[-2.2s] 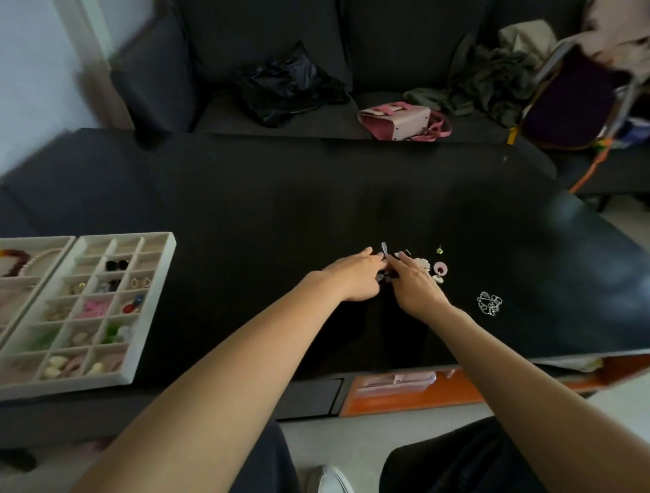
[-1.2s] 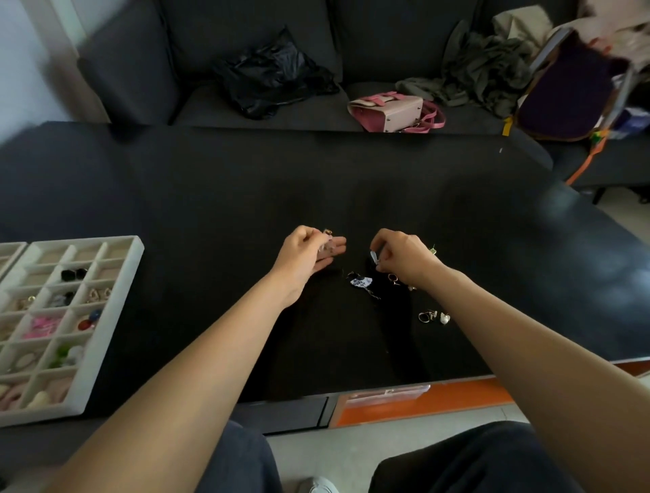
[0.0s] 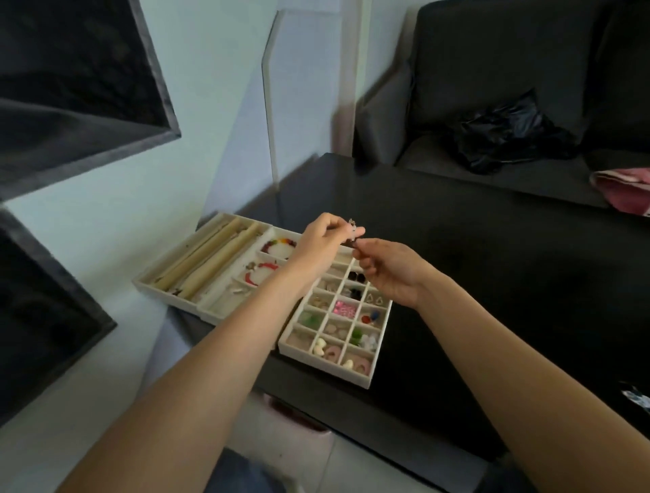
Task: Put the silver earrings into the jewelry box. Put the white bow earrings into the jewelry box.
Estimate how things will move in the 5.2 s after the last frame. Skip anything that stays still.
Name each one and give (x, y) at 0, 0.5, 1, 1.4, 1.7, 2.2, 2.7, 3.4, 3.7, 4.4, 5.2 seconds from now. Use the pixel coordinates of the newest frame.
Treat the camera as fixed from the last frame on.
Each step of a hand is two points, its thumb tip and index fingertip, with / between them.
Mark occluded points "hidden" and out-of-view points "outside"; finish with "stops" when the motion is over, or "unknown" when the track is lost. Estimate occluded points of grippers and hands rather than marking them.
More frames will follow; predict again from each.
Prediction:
silver earring: (352, 229) (380, 271) (379, 284) (379, 284) (379, 284) (377, 283) (377, 276) (376, 267) (379, 279) (383, 284) (383, 284)
left hand: (352, 227)/(352, 233) (363, 262)/(364, 262) (376, 269)/(375, 264) (366, 267)/(376, 267) (359, 279)/(373, 273) (359, 281)/(382, 267) (397, 269)/(402, 264) (367, 253)/(372, 252) (371, 261)/(368, 251) (371, 270)/(376, 258) (364, 286)/(379, 271)
right hand: (355, 244)/(347, 245) (389, 266)/(391, 268) (388, 277)/(391, 276) (398, 265)/(392, 267) (392, 281)/(391, 283) (388, 277)/(387, 278) (392, 270)/(383, 269) (386, 270)/(386, 271) (392, 275)/(391, 270) (392, 272)/(390, 267) (392, 287)/(389, 279)

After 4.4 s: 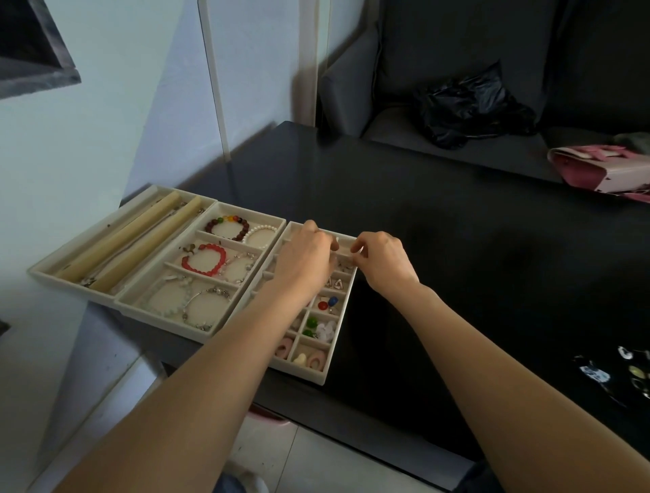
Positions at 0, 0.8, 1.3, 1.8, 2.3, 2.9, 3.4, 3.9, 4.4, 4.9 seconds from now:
white patterned bow earring: (595, 374) (595, 374) (595, 374) (595, 374) (595, 353) (595, 327) (552, 275) (342, 235) (281, 226) (284, 232)
white flower earring with red center: hidden hidden outside outside outside (630, 336) (501, 295) (359, 251) hidden hidden
left hand: (331, 250)/(336, 236) (322, 267)/(340, 251) (353, 246)/(365, 221) (579, 335)/(604, 324) (573, 351)/(579, 333) (596, 329)/(588, 321) (553, 281)/(556, 276) (332, 243)/(341, 232) (271, 226)/(274, 220) (278, 225)/(278, 223)
right hand: (355, 252)/(352, 246) (354, 268)/(351, 259) (410, 279)/(401, 257) (610, 362)/(618, 327) outside/(628, 353) outside (557, 314)/(546, 301) (377, 257)/(365, 267) (299, 238)/(298, 241) (292, 237)/(298, 239)

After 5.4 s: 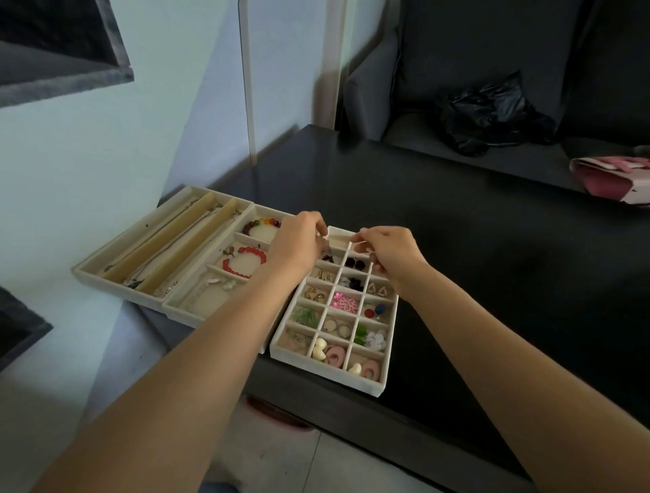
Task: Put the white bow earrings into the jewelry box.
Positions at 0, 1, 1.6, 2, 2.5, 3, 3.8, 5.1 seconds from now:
white patterned bow earring: (331, 244) (334, 260) stops
white flower earring with red center: hidden (391, 258) (374, 254) (378, 264) (377, 285) (372, 285) (372, 307) (376, 312)
left hand: (326, 235)/(326, 233) (325, 238)/(336, 231) (317, 247)/(342, 234) (371, 249)/(373, 253) (371, 272)/(372, 264) (363, 270)/(367, 263) (358, 283)/(367, 295) (343, 296)/(360, 289)
right hand: (365, 229)/(352, 239) (381, 245)/(367, 242) (376, 257)/(366, 241) (380, 264)/(374, 254) (383, 290)/(384, 291) (378, 278)/(379, 279) (382, 309)/(378, 300) (388, 305)/(379, 301)

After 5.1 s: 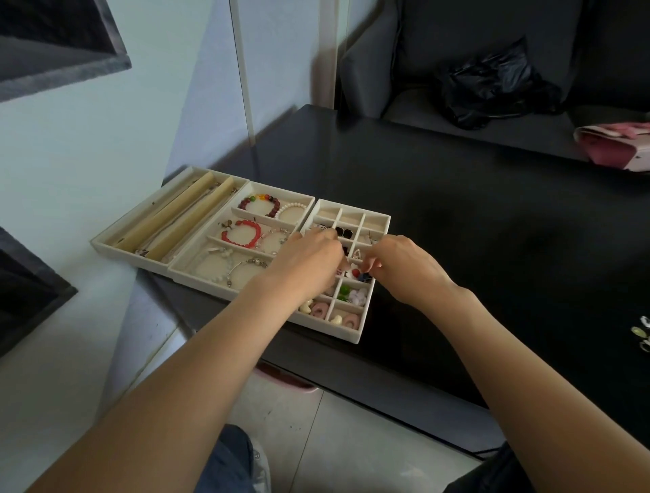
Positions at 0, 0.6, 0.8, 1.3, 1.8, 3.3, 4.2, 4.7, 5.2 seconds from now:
left hand: (326, 259)/(343, 253) (338, 262)/(359, 259) (349, 265)/(361, 271) (364, 274)/(364, 272) (361, 272)/(358, 270) (345, 262)/(351, 270) (341, 258)/(363, 258) (336, 264)/(357, 254) (335, 267)/(346, 255)
right hand: (369, 267)/(362, 264) (379, 264)/(363, 256) (378, 264)/(364, 256) (379, 258)/(368, 262) (371, 267)/(370, 274) (369, 271)/(363, 268) (363, 274)/(366, 271) stops

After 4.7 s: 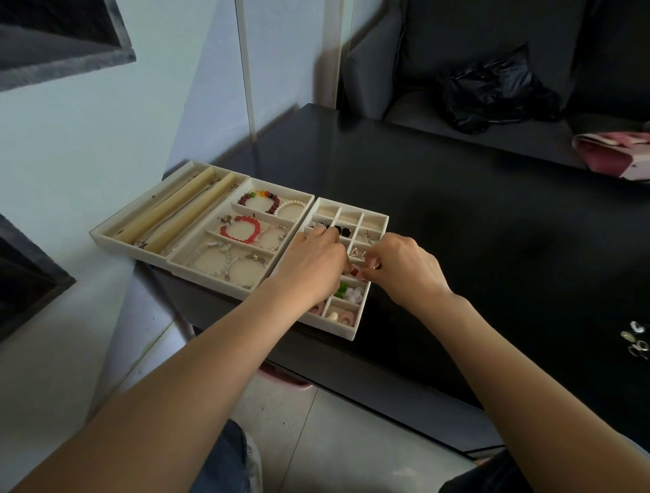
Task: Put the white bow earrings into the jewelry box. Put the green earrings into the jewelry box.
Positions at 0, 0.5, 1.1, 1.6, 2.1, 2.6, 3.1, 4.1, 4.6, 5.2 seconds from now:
left hand: (333, 262)/(354, 253) (332, 264)/(344, 253) (329, 262)/(348, 252) (330, 257)/(350, 253) (326, 262)/(346, 254) (326, 261)/(352, 253) (325, 262)/(355, 255) (349, 265)/(370, 243) (576, 289)/(588, 273) (640, 344)/(649, 327)
right hand: (359, 269)/(364, 267) (358, 271)/(352, 268) (364, 268)/(360, 264) (362, 272)/(353, 268) (362, 275)/(356, 271) (362, 270)/(355, 264) (361, 267)/(359, 264) (399, 267)/(387, 254) (646, 335)/(644, 300) outside

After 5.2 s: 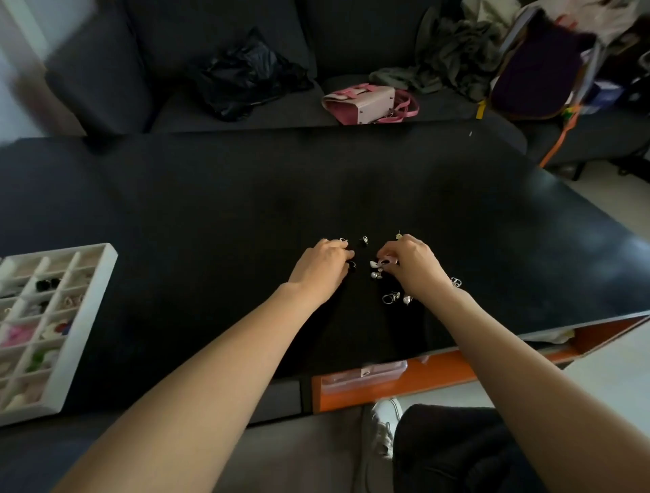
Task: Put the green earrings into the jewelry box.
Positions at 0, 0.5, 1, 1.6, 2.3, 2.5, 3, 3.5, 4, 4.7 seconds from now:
pink hoop earring with cream heart: (380, 257) (372, 258) (325, 238) (55, 266) (9, 346) outside (27, 381) (37, 386) (38, 388) (36, 391)
left hand: (347, 259)/(354, 242) (336, 257)/(330, 251) (289, 225)/(295, 226) (30, 266)/(75, 257) outside outside (7, 371)/outside (24, 371)/(17, 386) (23, 374)/(23, 376) outside/(10, 361)
right hand: (385, 261)/(378, 253) (367, 259)/(374, 251) (329, 228)/(330, 215) (59, 265)/(51, 258) outside outside/(3, 365) (22, 373)/(28, 365) (36, 378)/(40, 376) (35, 386)/(40, 381) (11, 378)/(24, 375)

